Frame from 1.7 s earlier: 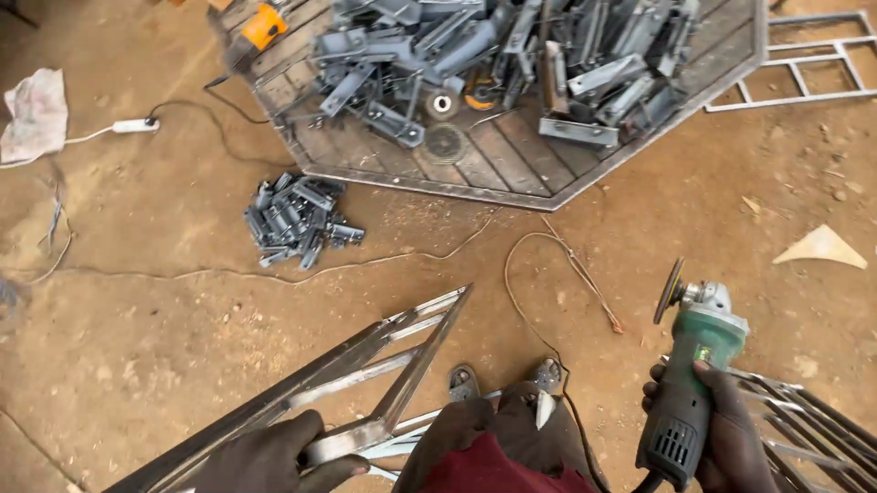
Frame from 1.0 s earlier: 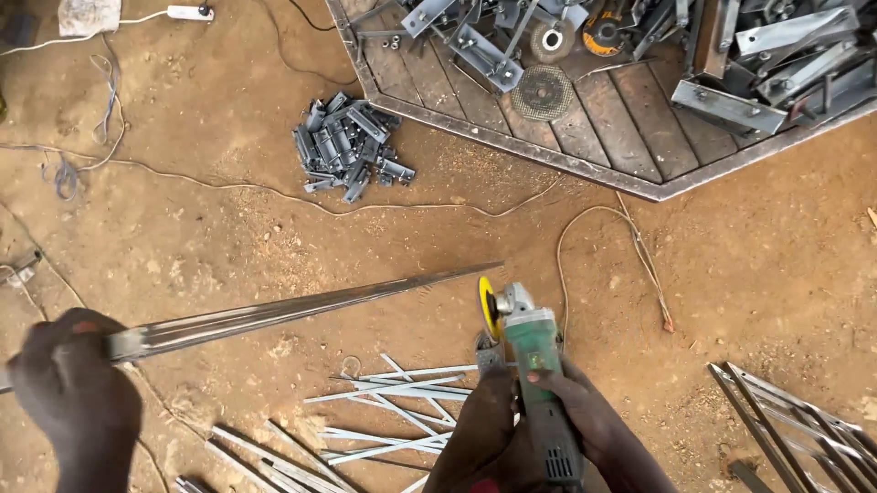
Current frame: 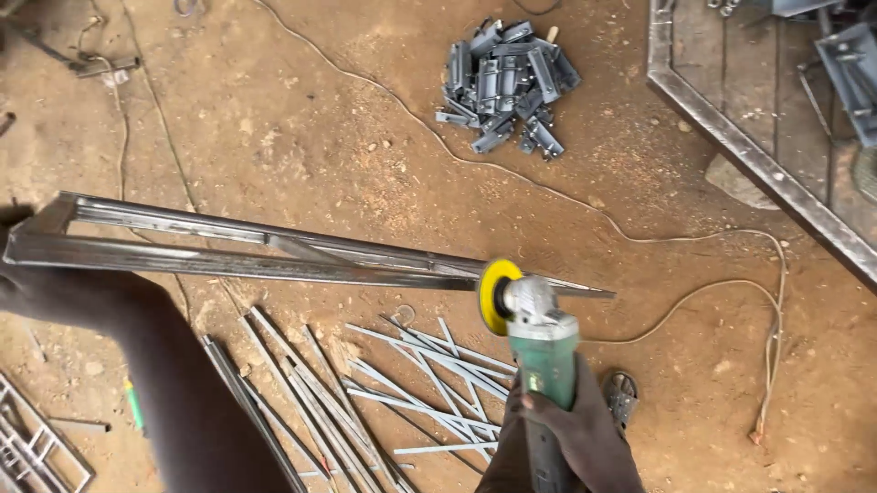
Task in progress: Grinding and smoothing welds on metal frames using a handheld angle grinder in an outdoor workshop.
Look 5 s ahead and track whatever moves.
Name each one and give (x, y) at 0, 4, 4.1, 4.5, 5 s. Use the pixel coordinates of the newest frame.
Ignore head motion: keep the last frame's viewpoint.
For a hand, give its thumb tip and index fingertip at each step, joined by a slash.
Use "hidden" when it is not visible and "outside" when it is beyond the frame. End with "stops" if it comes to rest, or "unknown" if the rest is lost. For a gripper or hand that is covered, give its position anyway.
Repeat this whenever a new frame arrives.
green angle grinder with yellow disc: (545, 367) (571, 314) (576, 316) (590, 336) (591, 345)
right hand: (522, 398)/(535, 361) (554, 326)/(566, 318) (562, 326)/(571, 317) (576, 357)/(583, 330) (589, 363)/(594, 337)

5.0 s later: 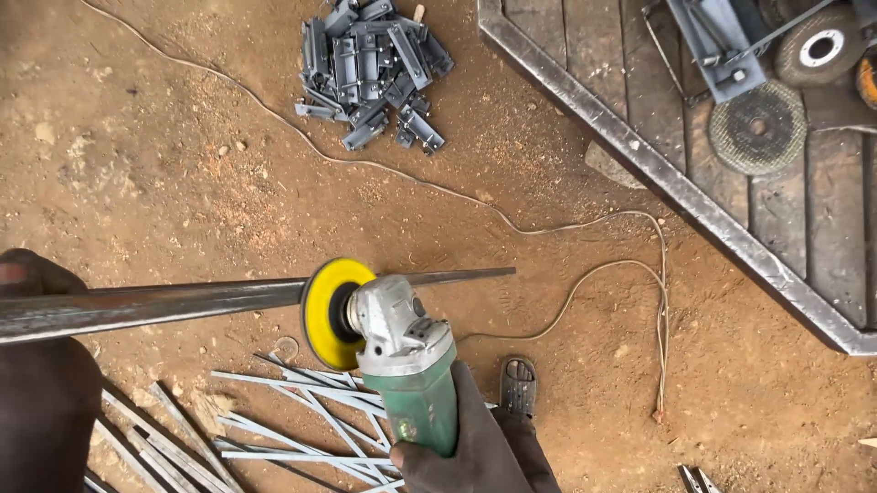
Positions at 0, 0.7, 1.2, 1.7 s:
green angle grinder with yellow disc: (415, 394) (448, 407) (449, 398) (444, 394)
right hand: (410, 426)/(422, 380) (440, 450)/(440, 387) (429, 442)/(437, 379) (431, 446)/(432, 383)

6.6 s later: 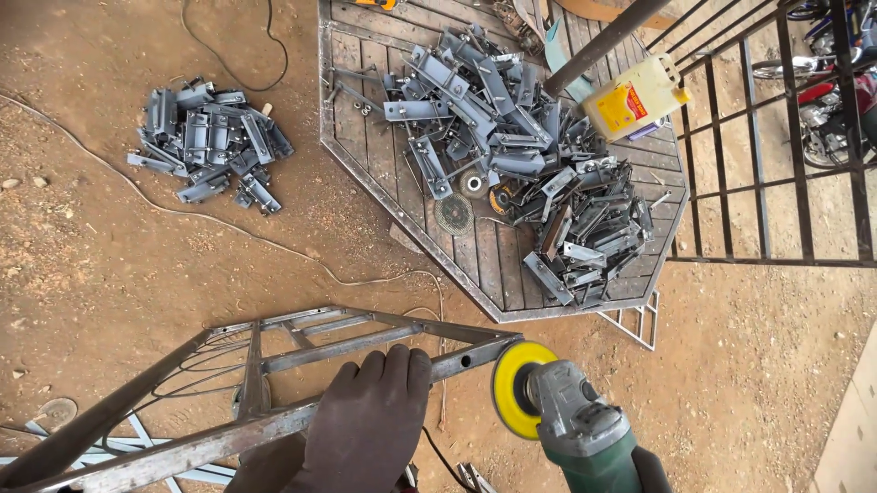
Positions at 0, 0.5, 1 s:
green angle grinder with yellow disc: hidden (587, 404) (554, 374)
welded metal frame: (260, 383) (226, 384) (257, 357)
left hand: (404, 369)/(404, 371) (385, 386)/(378, 335) (225, 385)/(204, 367)

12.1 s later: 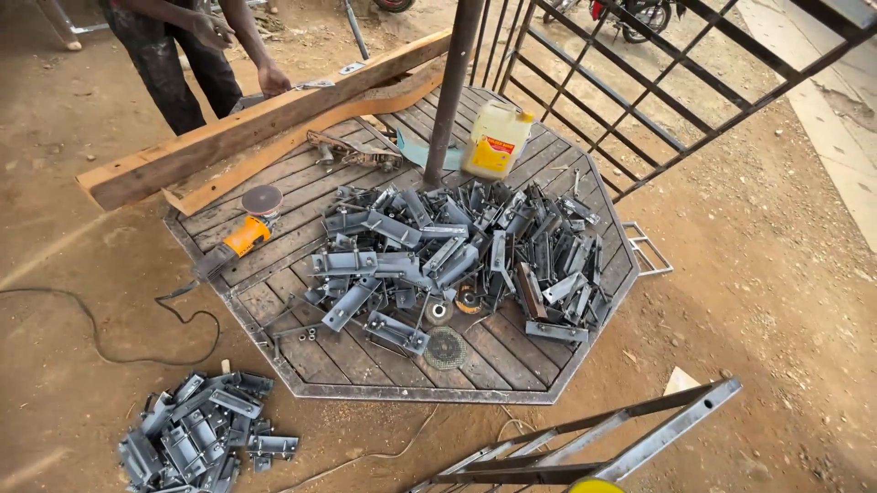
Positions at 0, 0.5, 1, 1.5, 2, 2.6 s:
green angle grinder with yellow disc: hidden hidden outside outside outside (688, 488)
welded metal frame: hidden hidden (615, 424) (610, 423) (670, 448) (657, 466)

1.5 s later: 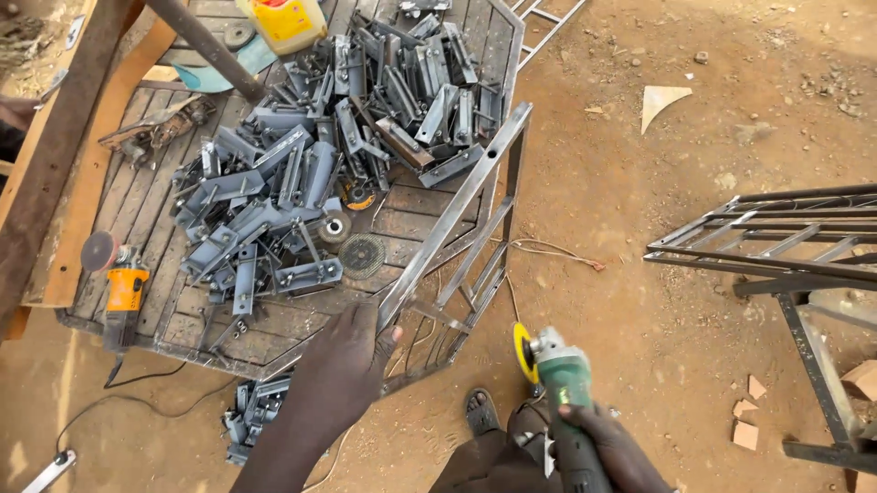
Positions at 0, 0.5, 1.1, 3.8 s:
green angle grinder with yellow disc: (566, 394) (587, 305) (590, 255) (566, 322)
welded metal frame: (452, 267) (536, 242) (541, 262) (441, 285)
left hand: (395, 328)/(377, 313) (520, 277)/(486, 280) (536, 308)/(507, 297) (434, 291)/(406, 257)
right hand: (564, 410)/(558, 406) (592, 337)/(592, 303) (580, 278)/(598, 269) (559, 364)/(579, 327)

